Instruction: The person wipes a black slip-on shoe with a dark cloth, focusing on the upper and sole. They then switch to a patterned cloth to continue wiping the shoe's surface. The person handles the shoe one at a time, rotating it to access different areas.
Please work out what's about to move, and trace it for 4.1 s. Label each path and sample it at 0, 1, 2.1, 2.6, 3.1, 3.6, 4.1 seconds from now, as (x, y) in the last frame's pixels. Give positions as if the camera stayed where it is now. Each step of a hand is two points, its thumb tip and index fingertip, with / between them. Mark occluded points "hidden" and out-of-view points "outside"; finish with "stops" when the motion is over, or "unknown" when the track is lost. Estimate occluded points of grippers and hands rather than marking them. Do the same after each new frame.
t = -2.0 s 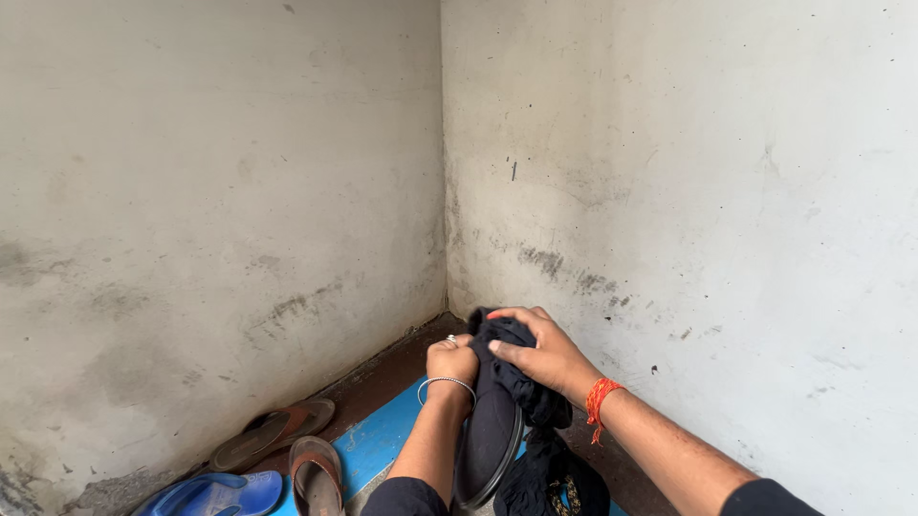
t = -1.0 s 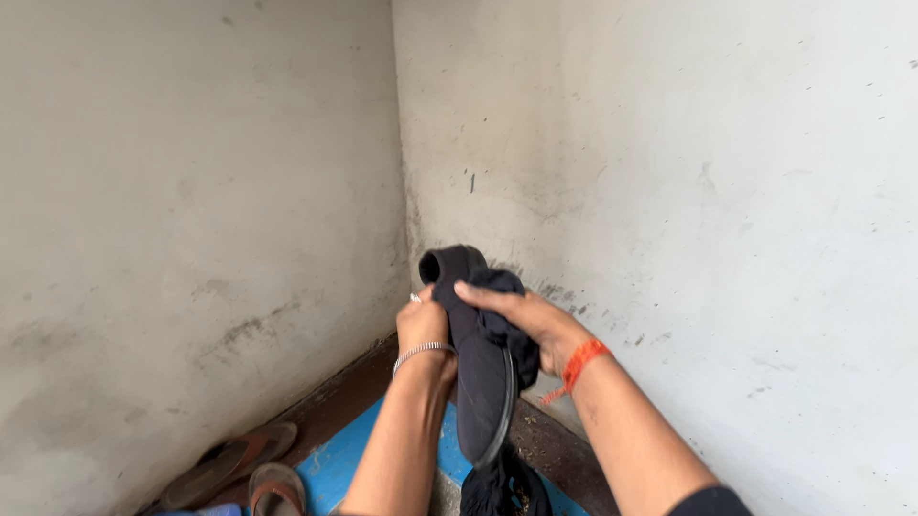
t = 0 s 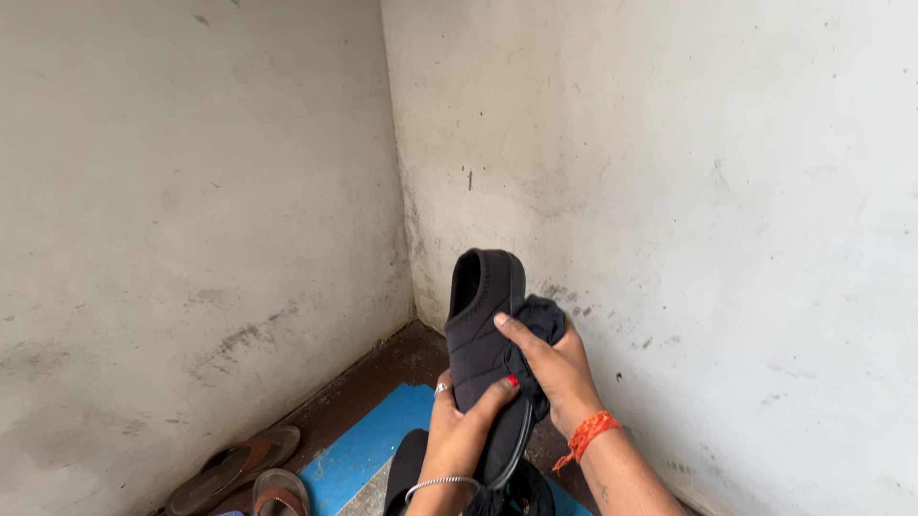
black slip-on shoe: (485, 365) (457, 345) (433, 347) (475, 363) (468, 363) (431, 360) (465, 356)
dark cloth with gold pattern: (538, 337) (490, 315) (471, 337) (500, 304) (497, 314) (477, 365) (496, 302)
left hand: (508, 377)/(475, 367) (464, 351)/(462, 347) (436, 348)/(433, 347) (469, 368)/(462, 357) (456, 362)/(445, 356) (424, 367)/(421, 365) (450, 355)/(456, 360)
right hand: (502, 320)/(518, 318) (473, 322)/(487, 281) (458, 351)/(464, 312) (488, 312)/(496, 275) (478, 317)/(496, 281) (461, 380)/(456, 338) (477, 308)/(485, 274)

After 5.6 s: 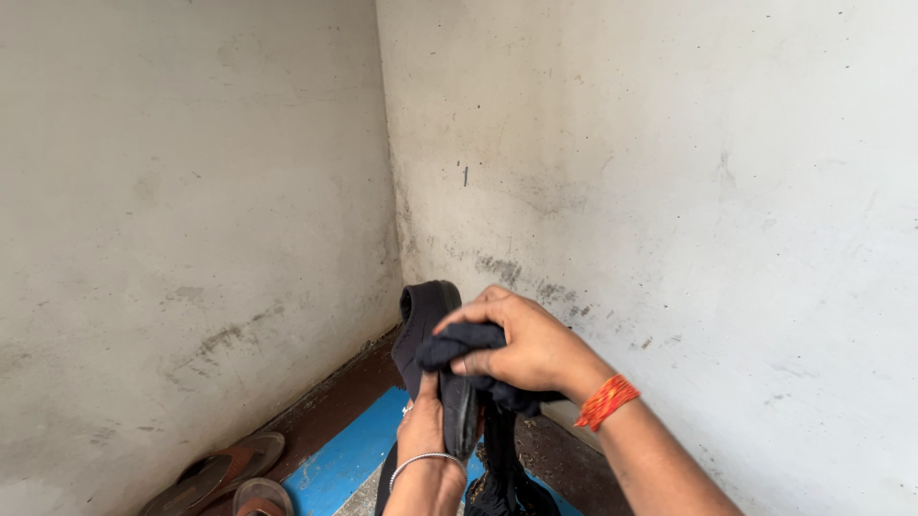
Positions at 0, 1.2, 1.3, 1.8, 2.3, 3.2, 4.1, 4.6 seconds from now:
black slip-on shoe: (438, 358) (490, 373) (484, 376) (480, 292) (433, 321) (398, 337) (405, 346) (393, 374)
dark cloth with gold pattern: (473, 355) (575, 309) (570, 314) (591, 276) (529, 298) (516, 337) (526, 335) (480, 326)
left hand: (427, 362)/(446, 375) (472, 380)/(490, 412) (466, 376)/(488, 426) (347, 342)/(432, 341) (443, 321)/(448, 323) (415, 328)/(426, 332) (426, 328)/(440, 326) (427, 337)/(460, 316)
right hand: (457, 378)/(438, 340) (541, 281)/(569, 255) (535, 294)/(565, 264) (556, 248)/(618, 237) (487, 292)/(561, 259) (496, 290)/(509, 267) (529, 272)/(537, 280) (444, 347)/(436, 293)

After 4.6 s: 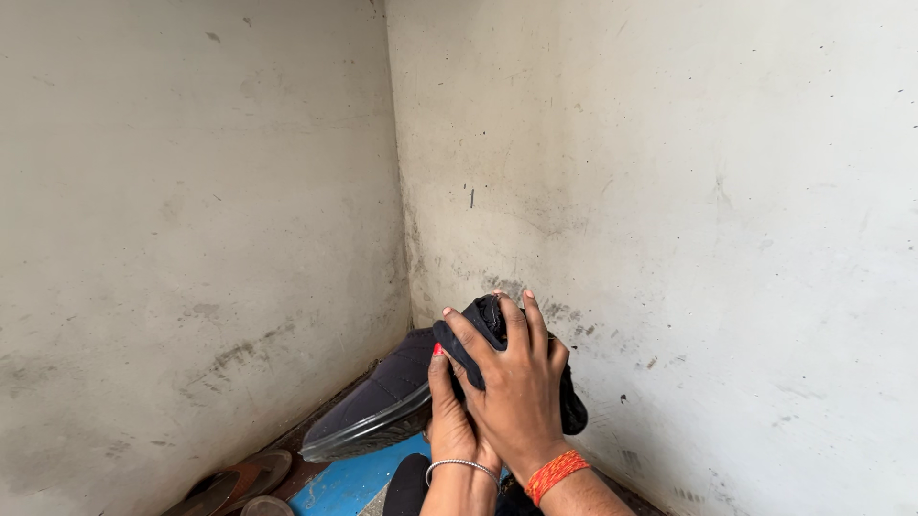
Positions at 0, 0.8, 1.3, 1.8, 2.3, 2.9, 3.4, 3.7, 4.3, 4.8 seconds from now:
black slip-on shoe: (404, 387) (407, 369) (424, 362) (404, 364) (417, 359) (418, 360) (449, 358) (453, 372) stops
dark cloth with gold pattern: (488, 341) (514, 354) (511, 354) (472, 354) (501, 374) (492, 377) (530, 369) (531, 393) (524, 386) (532, 395)
left hand: (437, 352)/(468, 331) (436, 336)/(455, 333) (405, 341)/(456, 337) (399, 354)/(443, 341) (410, 351)/(447, 340) (413, 346)/(453, 345) (422, 332)/(475, 342) (433, 336)/(476, 359) (432, 341)/(476, 366) (428, 344)/(471, 369)
right hand: (453, 360)/(446, 309) (490, 310)/(502, 304) (490, 316)/(505, 316) (451, 341)/(470, 315) (484, 331)/(489, 317) (468, 342)/(470, 315) (513, 313)/(497, 323) (485, 382)/(483, 358) (493, 336)/(497, 344) (486, 367)/(499, 349)

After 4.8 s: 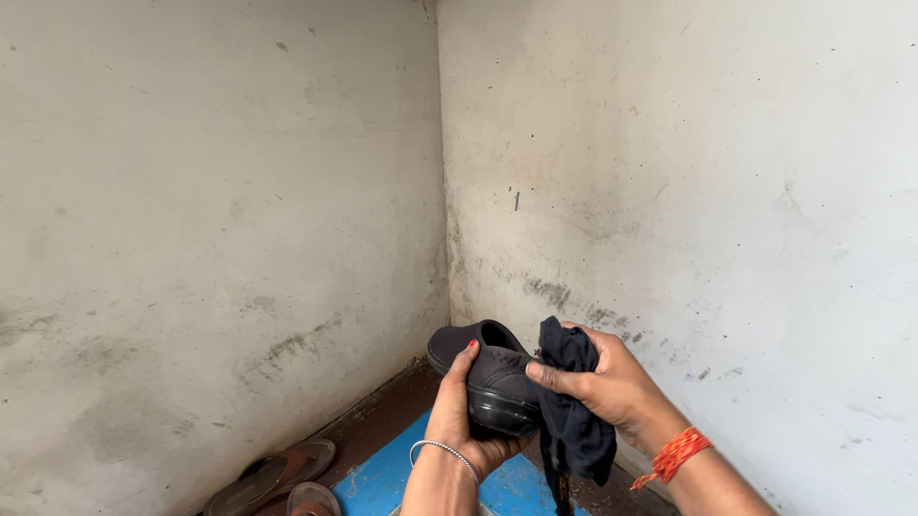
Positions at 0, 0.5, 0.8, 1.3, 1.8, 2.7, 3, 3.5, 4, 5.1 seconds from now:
black slip-on shoe: (491, 376) (488, 376) (494, 383) (511, 388) (499, 395) (478, 375) (477, 378) (479, 379) (484, 376) (475, 369)
dark cloth with gold pattern: (574, 397) (573, 401) (561, 390) (553, 385) (536, 378) (526, 393) (529, 387) (534, 401) (533, 398) (519, 400)
left hand: (469, 343)/(510, 369) (462, 344)/(509, 364) (465, 352)/(509, 363) (471, 322)/(497, 343) (469, 339)/(489, 400) (426, 346)/(473, 384) (439, 337)/(474, 388) (443, 331)/(476, 375) (451, 329)/(474, 381) (428, 326)/(453, 377)
right hand: (529, 367)/(540, 351) (538, 385)/(539, 370) (519, 356)/(531, 345) (524, 369)/(531, 356) (511, 353)/(522, 340) (500, 387)/(497, 348) (510, 360)/(511, 348) (500, 379)/(504, 351) (513, 365)/(509, 354) (485, 385)/(502, 356)

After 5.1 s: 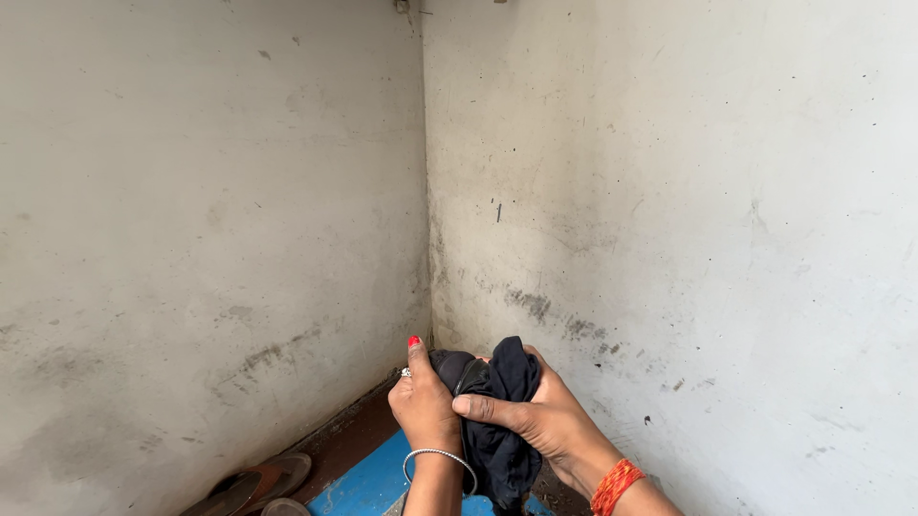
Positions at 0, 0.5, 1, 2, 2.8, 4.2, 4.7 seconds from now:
black slip-on shoe: (459, 381) (449, 380) (474, 380) (497, 357) (517, 375) (473, 342) (491, 366)
dark cloth with gold pattern: (502, 413) (499, 416) (525, 412) (546, 386) (568, 357) (480, 405) (509, 367)
left hand: (411, 337)/(436, 389) (407, 340)/(432, 384) (425, 338)/(455, 344) (463, 332)/(464, 384) (486, 334)/(489, 384) (424, 336)/(427, 371) (458, 331)/(462, 370)
right hand: (467, 398)/(485, 368) (468, 379)/(480, 365) (513, 341)/(501, 370) (529, 335)/(558, 340) (534, 342)/(558, 322) (480, 407)/(472, 373) (513, 374)/(502, 338)

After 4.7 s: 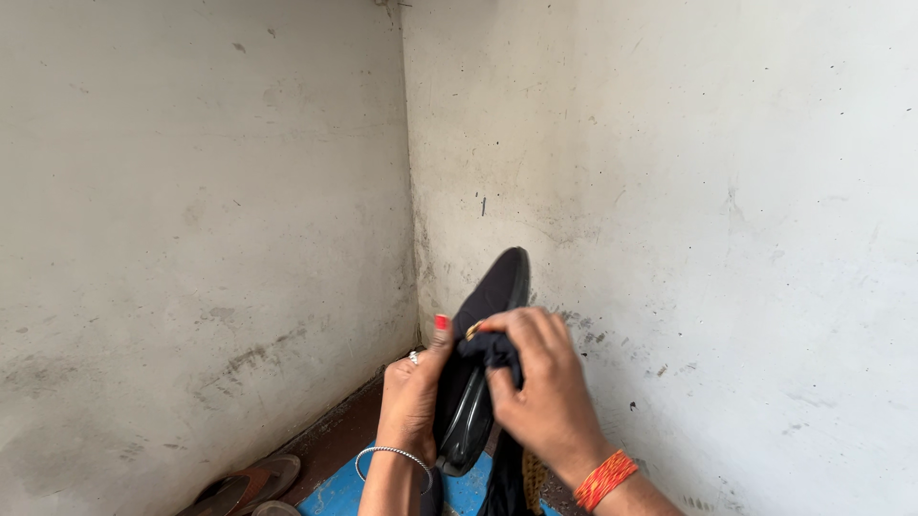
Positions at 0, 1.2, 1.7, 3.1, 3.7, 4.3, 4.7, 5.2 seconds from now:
black slip-on shoe: (478, 358) (428, 373) (442, 372) (442, 375) (462, 366) (451, 360) (452, 377) (490, 386)
dark cloth with gold pattern: (495, 358) (474, 398) (489, 384) (489, 399) (545, 370) (455, 394) (505, 359) (598, 351)
left hand: (444, 324)/(449, 364) (388, 354)/(407, 341) (450, 339)/(447, 343) (411, 337)/(427, 339) (407, 339)/(422, 339) (386, 340)/(397, 343) (409, 342)/(423, 348) (417, 357)/(412, 381)
right hand: (499, 366)/(487, 330) (470, 407)/(450, 380) (477, 380)/(471, 353) (490, 392)/(456, 366) (544, 354)/(528, 328) (460, 395)/(425, 368) (510, 345)/(483, 313) (602, 317)/(604, 296)

